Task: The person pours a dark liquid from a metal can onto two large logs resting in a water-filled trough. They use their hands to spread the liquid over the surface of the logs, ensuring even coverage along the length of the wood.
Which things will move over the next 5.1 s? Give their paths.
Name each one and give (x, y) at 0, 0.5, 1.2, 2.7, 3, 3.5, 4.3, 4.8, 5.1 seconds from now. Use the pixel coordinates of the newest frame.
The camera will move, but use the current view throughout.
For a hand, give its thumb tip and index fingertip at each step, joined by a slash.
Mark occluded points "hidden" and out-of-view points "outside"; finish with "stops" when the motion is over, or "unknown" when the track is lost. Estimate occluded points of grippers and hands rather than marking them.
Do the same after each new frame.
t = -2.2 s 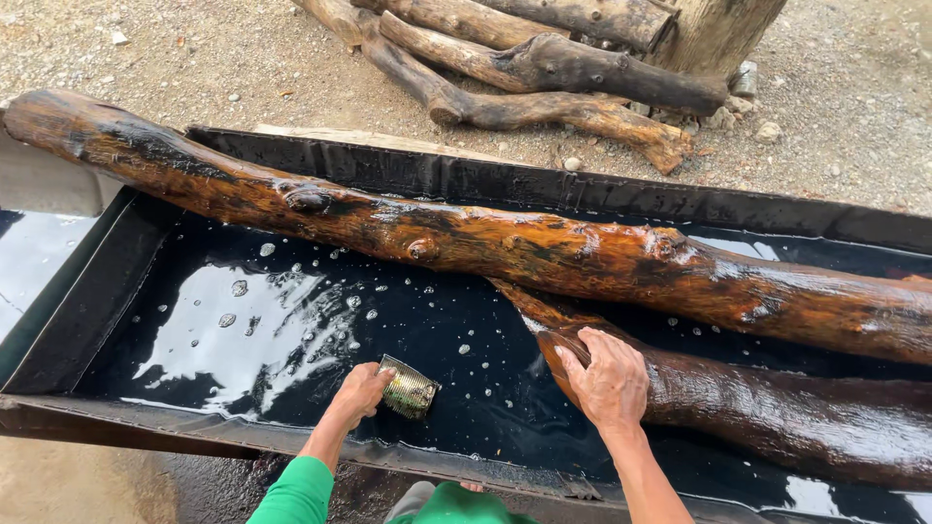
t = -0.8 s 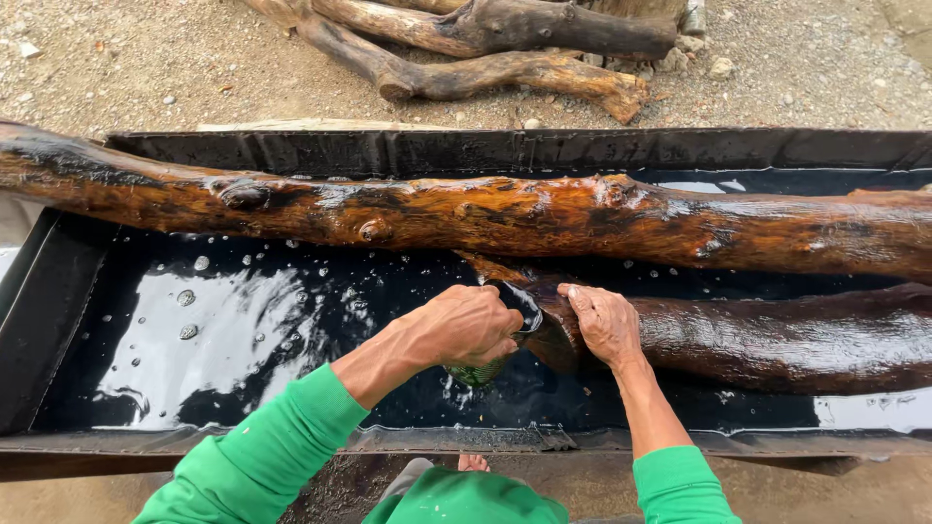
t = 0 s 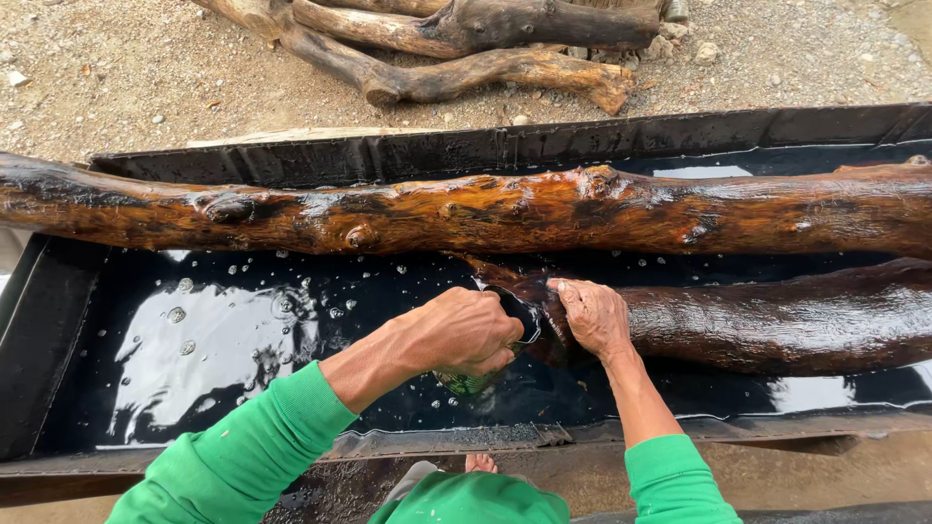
ribbed metal can: (485, 354) (489, 350) (479, 364) (479, 372) (476, 364) (489, 360) (464, 348) (430, 377) (419, 370)
left hand: (509, 354)/(490, 341) (510, 351)/(494, 340) (500, 353)/(485, 345) (516, 355)/(501, 342) (515, 343)/(493, 333) (538, 342)/(524, 327) (515, 321)/(486, 308) (424, 365)/(420, 367) (414, 352)/(411, 353)

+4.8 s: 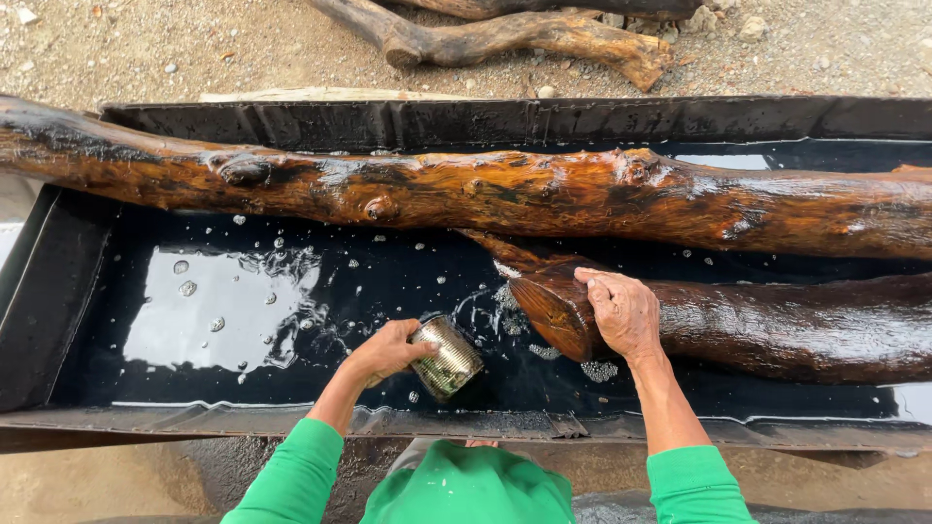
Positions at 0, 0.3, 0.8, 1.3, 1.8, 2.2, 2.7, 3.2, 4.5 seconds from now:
ribbed metal can: (444, 357) (433, 348) (413, 345) (454, 332) (510, 329) (515, 336) (502, 338) (493, 342) (490, 348)
left hand: (440, 345)/(435, 346) (429, 330)/(425, 330) (409, 343)/(395, 341) (454, 348)/(438, 338) (536, 344)/(513, 325) (536, 348)/(512, 331) (526, 342)/(503, 328) (522, 338)/(502, 326) (533, 331)/(512, 319)
right hand: (592, 282)/(580, 277) (593, 279)/(581, 275) (594, 279)/(580, 275) (593, 279)/(580, 274) (599, 279)/(581, 276) (600, 279)/(585, 275) (585, 284)/(570, 276) (568, 274)/(549, 272) (564, 279)/(550, 270)

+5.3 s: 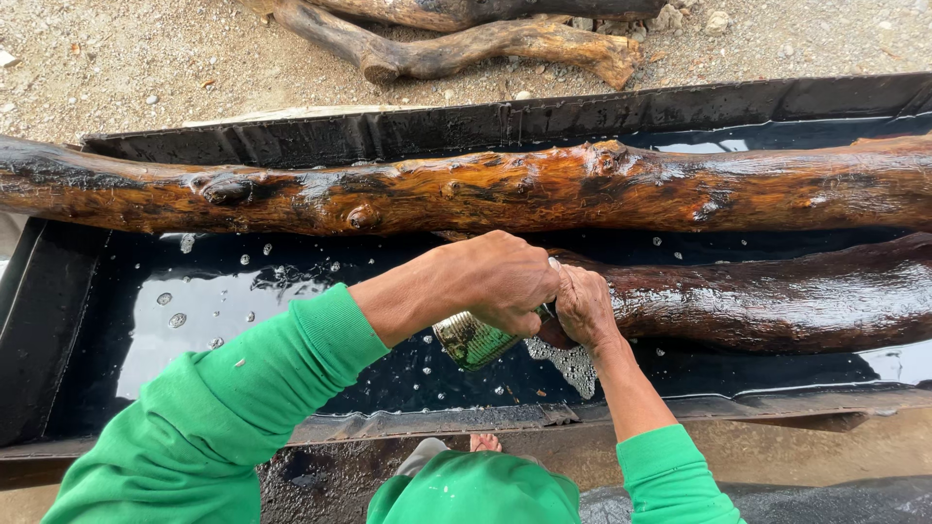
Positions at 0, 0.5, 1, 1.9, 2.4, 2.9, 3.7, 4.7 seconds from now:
ribbed metal can: (479, 332) (483, 316) (484, 311) (484, 316) (414, 349) (406, 360) (404, 344) (460, 243)
left hand: (523, 317)/(506, 297) (526, 303)/(511, 284) (523, 295)/(513, 281) (530, 298)/(518, 282) (427, 319)/(402, 327) (402, 345)/(398, 346) (411, 360)/(404, 354) (471, 253)/(445, 254)
right hand: (557, 260)/(554, 282) (548, 262)/(547, 276) (547, 261)/(548, 279) (548, 264)/(546, 278) (580, 255)/(551, 256) (581, 255)/(555, 262) (574, 251)/(556, 264) (584, 201)/(599, 126)

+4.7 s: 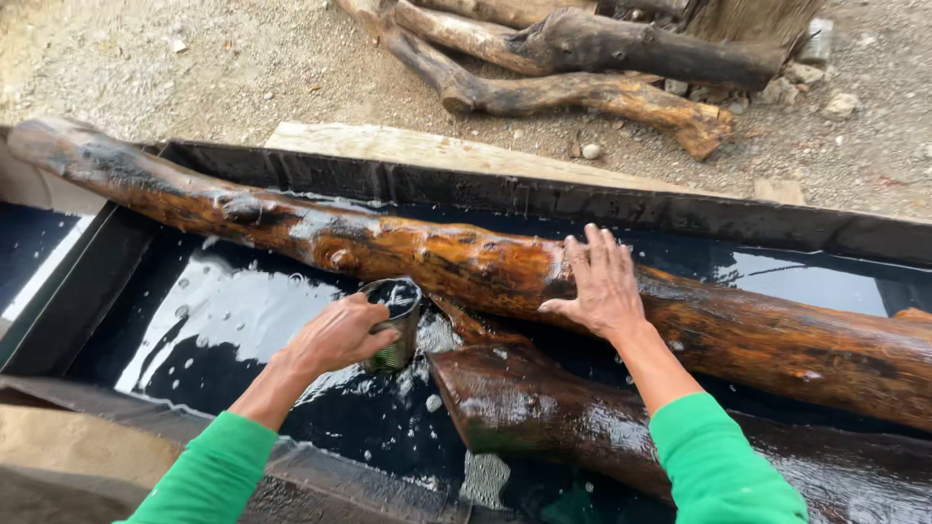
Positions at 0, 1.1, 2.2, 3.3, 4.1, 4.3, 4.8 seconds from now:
ribbed metal can: (390, 323) (479, 300) (427, 283) (505, 303) (612, 324) (622, 329) (559, 315)
left hand: (394, 336)/(375, 328) (495, 297)/(476, 287) (447, 267)/(426, 263) (527, 295)/(514, 285) (695, 346)/(650, 294) (697, 350)/(656, 299) (607, 300)/(588, 281)
right hand: (540, 305)/(569, 235) (526, 305)/(556, 240) (524, 303)/(552, 239) (565, 307)/(597, 241) (658, 327)/(693, 272) (660, 327)/(700, 274) (653, 319)/(697, 273)

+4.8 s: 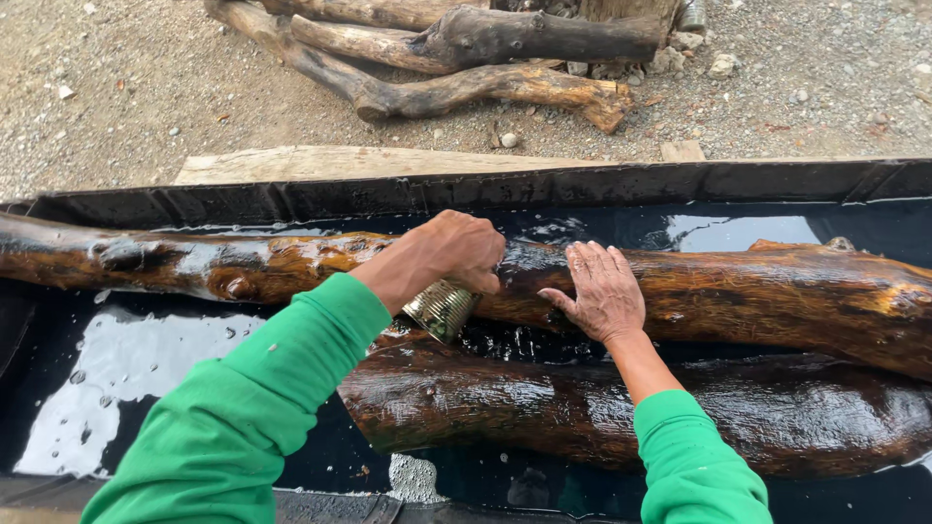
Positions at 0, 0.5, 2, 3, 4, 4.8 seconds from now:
ribbed metal can: (444, 303) (268, 340) (290, 416) (547, 334) (573, 342) (720, 344)
left hand: (485, 280)/(468, 265) (268, 304)/(245, 322) (281, 428)/(267, 434) (550, 350)/(525, 335) (583, 353)/(559, 341) (758, 343)/(722, 316)
right hand: (536, 290)/(570, 240) (535, 284)/(569, 233) (534, 287)/(574, 236) (601, 325)/(610, 247) (610, 325)/(625, 252) (724, 334)/(759, 254)

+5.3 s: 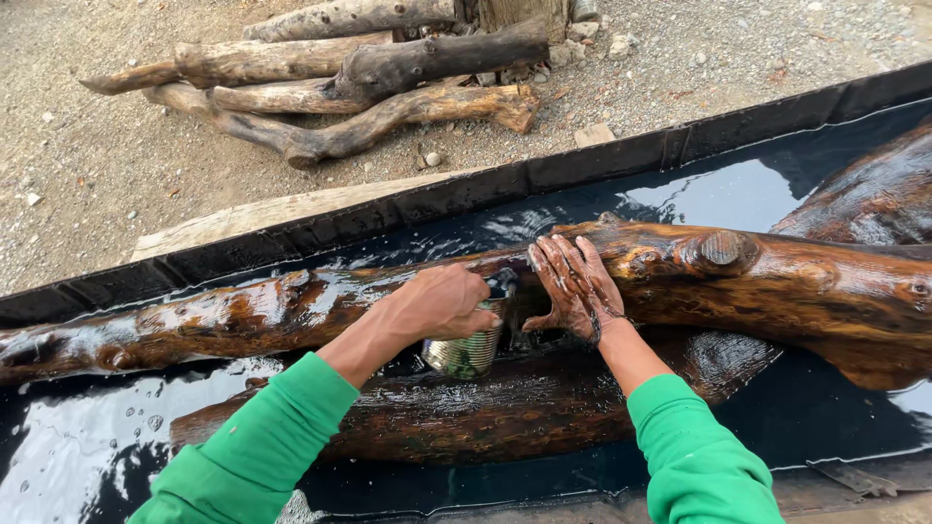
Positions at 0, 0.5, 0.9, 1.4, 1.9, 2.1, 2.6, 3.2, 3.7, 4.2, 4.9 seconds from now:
ribbed metal can: (466, 332) (379, 366) (411, 367) (475, 459) (384, 483) (366, 481) (408, 442) (558, 448) (816, 414) (813, 412) (779, 419)
left hand: (496, 323)/(465, 310) (409, 341)/(378, 333) (443, 345)/(407, 337) (509, 450)/(483, 432) (420, 451)/(393, 442) (391, 441)/(366, 440) (380, 441)/(395, 449) (561, 473)/(572, 470) (752, 471)/(728, 441) (707, 469)/(683, 443) (705, 474)/(679, 447)
right hand: (525, 331)/(534, 245) (525, 331)/(533, 245) (505, 340)/(526, 277) (525, 387)/(539, 351) (441, 419)/(475, 364) (424, 433)/(455, 370) (519, 439)/(536, 406) (603, 493)/(574, 414) (857, 457)/(831, 371) (858, 449)/(804, 374) (832, 439)/(779, 383)

